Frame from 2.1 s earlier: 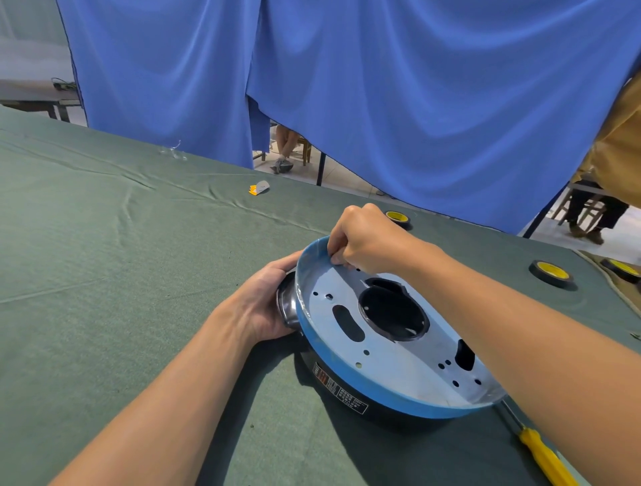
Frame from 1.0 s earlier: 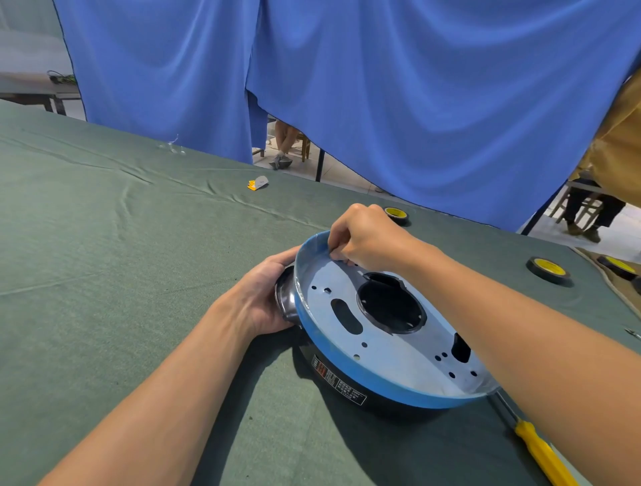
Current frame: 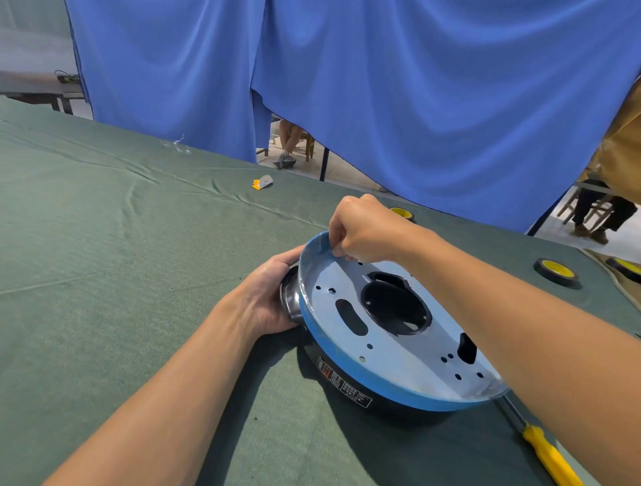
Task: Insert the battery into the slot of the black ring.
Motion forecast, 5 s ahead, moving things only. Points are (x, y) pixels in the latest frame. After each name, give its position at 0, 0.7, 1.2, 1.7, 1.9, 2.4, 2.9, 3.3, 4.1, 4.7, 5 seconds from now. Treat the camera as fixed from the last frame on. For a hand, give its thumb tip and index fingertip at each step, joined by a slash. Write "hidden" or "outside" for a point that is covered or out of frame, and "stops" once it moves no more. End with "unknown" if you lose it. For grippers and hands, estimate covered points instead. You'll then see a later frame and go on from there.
round blue metal housing with black handle panel: (396, 327) (399, 325) (397, 311) (393, 316) (394, 318) (396, 321) (398, 320) (399, 314) (361, 316) (397, 349) (418, 358)
yellow-handled screwdriver: (541, 444) (541, 444) (541, 444) (541, 444) (541, 444) (541, 444) (541, 444) (541, 444) (543, 447) (468, 298) (419, 274)
small metal screw: hidden (340, 255) (331, 253) (322, 266) hidden hidden hidden hidden hidden (323, 285) (346, 283)
left hand: (326, 254)/(339, 270) (326, 257)/(340, 272) (320, 272)/(340, 272) (323, 244)/(321, 296) (323, 248)/(323, 295) (322, 249)/(325, 300) (323, 252)/(325, 303) (330, 272)/(323, 297) (286, 297)/(280, 307) (333, 284)/(327, 308) (351, 261)/(354, 305)
right hand: (339, 250)/(335, 251) (342, 233)/(349, 247) (337, 239)/(343, 260) (328, 262)/(317, 257) (324, 260)/(314, 260) (314, 258)/(317, 262) (314, 254)/(328, 269) (457, 260)/(458, 278) (537, 418)/(524, 409) (458, 289)/(437, 287) (410, 271)/(405, 243)

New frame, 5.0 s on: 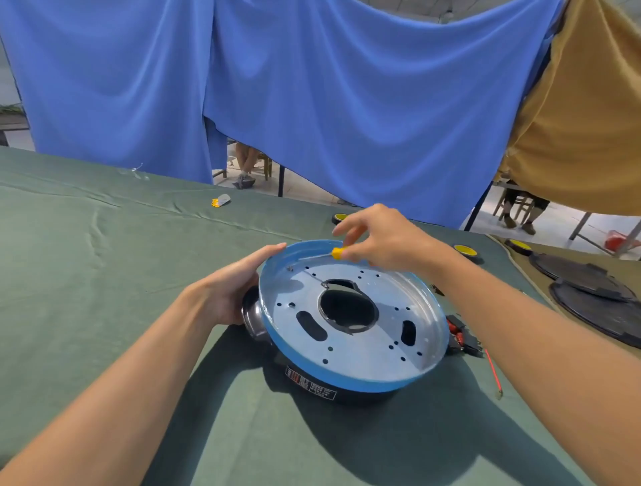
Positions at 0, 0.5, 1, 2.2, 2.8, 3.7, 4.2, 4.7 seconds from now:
round blue metal housing with black handle panel: (349, 318) (352, 318) (351, 319) (351, 319) (352, 319) (351, 320) (354, 331) (353, 335)
yellow-handled screwdriver: (340, 253) (319, 211) (304, 213) (302, 221) (300, 224) (298, 221) (296, 236) (291, 239)
small metal screw: (290, 269) (295, 268) (291, 268) (291, 269) (292, 269) (289, 268) (286, 282) (284, 288)
left hand: (291, 250)/(300, 287) (293, 249)/(303, 282) (291, 250)/(301, 283) (290, 252)/(297, 286) (290, 252)/(297, 288) (292, 244)/(302, 279) (290, 252)/(292, 280) (282, 264)/(292, 265)
right hand: (333, 252)/(330, 233) (317, 196)/(322, 181) (301, 199)/(305, 181) (301, 203)/(313, 210) (287, 203)/(298, 200) (288, 214)/(301, 213) (284, 228)/(299, 226) (278, 233)/(294, 229)

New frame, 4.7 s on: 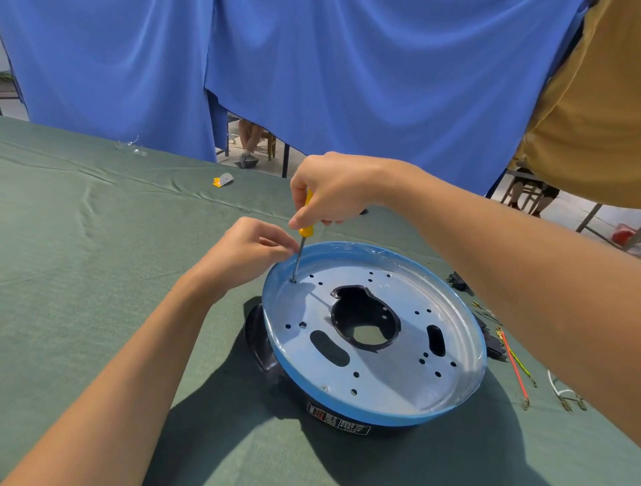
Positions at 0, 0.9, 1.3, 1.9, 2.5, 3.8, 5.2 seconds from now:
yellow-handled screwdriver: (306, 228) (309, 229) (302, 229) (307, 230) (302, 230) (308, 233) (301, 246)
left hand: (290, 253)/(302, 256) (316, 259)/(310, 248) (305, 258)/(303, 251) (303, 258)/(309, 258) (302, 251)/(308, 255) (306, 260)/(308, 255) (312, 258)/(312, 263)
right hand: (287, 219)/(305, 215) (312, 203)/(319, 221) (290, 218)/(302, 221) (295, 219)/(299, 219) (293, 222)/(308, 219) (291, 200)/(313, 203) (302, 235)/(304, 240)

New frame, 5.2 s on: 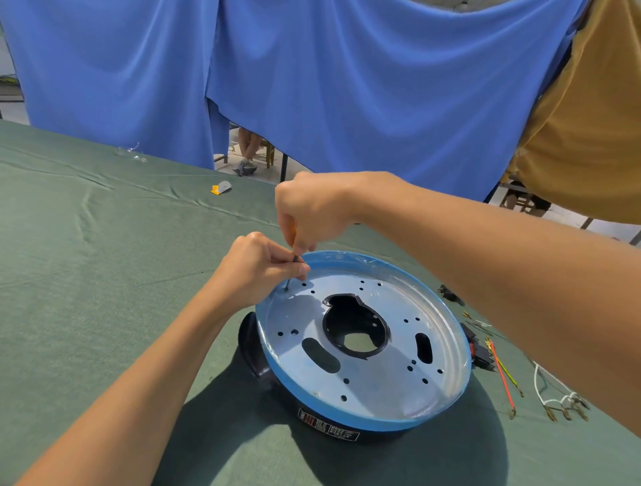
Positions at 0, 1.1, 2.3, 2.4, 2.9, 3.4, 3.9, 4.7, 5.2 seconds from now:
right hand: (297, 244)/(299, 249) (291, 234)/(308, 231) (302, 245)/(319, 251) (303, 246)/(321, 254) (294, 249)/(315, 238) (297, 235)/(315, 240) (294, 248)/(305, 241) (285, 236)/(297, 231) (294, 244)/(302, 240)

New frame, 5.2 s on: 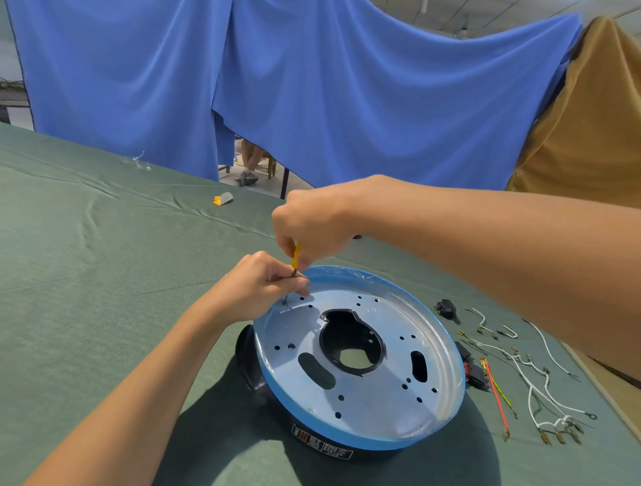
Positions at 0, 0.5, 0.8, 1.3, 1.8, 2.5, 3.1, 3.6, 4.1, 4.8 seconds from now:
yellow-handled screwdriver: (295, 260) (306, 266) (295, 273) (295, 273) (301, 267) (291, 278) (298, 264) (290, 277) (300, 264) (288, 271)
left hand: (305, 280)/(310, 290) (307, 282)/(308, 290) (302, 281)/(306, 290) (302, 281)/(310, 289) (306, 286)/(306, 290) (303, 291)/(302, 292) (304, 291)/(306, 290) (304, 293)/(310, 293) (301, 290)/(306, 286) (299, 293)/(303, 290)
right hand: (293, 259)/(301, 255) (293, 261)/(315, 262) (296, 252)/(302, 250) (293, 263)/(312, 257) (292, 256)/(309, 260) (287, 255)/(299, 245) (296, 253)/(310, 266) (283, 257)/(303, 253) (294, 249)/(306, 262) (281, 256)/(300, 248)

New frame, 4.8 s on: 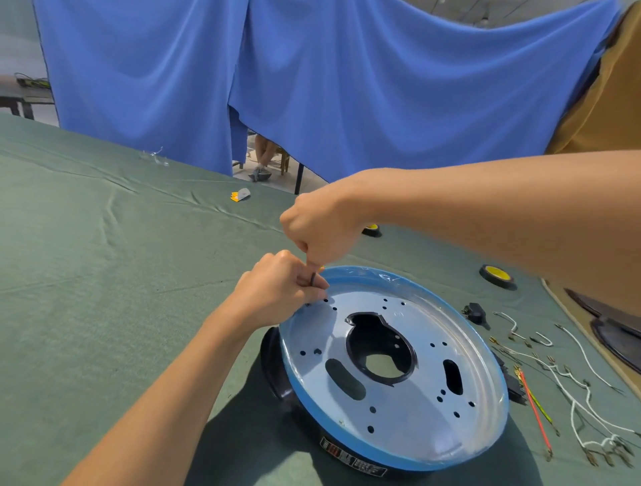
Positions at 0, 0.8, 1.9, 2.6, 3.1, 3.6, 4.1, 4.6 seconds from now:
round blue metal housing with black handle panel: (387, 369) (387, 369) (387, 369) (386, 368) (386, 367) (385, 363) (387, 362) (390, 300)
yellow-handled screwdriver: (316, 273) (317, 272) (331, 263) (323, 264) (323, 267) (424, 282) (490, 292) (496, 316)
left hand: (323, 294)/(328, 292) (328, 297)/(330, 289) (323, 292)/(336, 279) (316, 271)/(328, 294) (311, 288)/(317, 309) (305, 291)/(307, 302) (323, 279)/(320, 305) (330, 199)/(319, 226)
right hand: (307, 256)/(329, 248) (314, 254)/(325, 254) (324, 250)/(337, 266) (321, 254)/(328, 265) (317, 246)/(332, 256) (426, 274)/(430, 299) (498, 287)/(482, 295) (501, 311)/(490, 313)

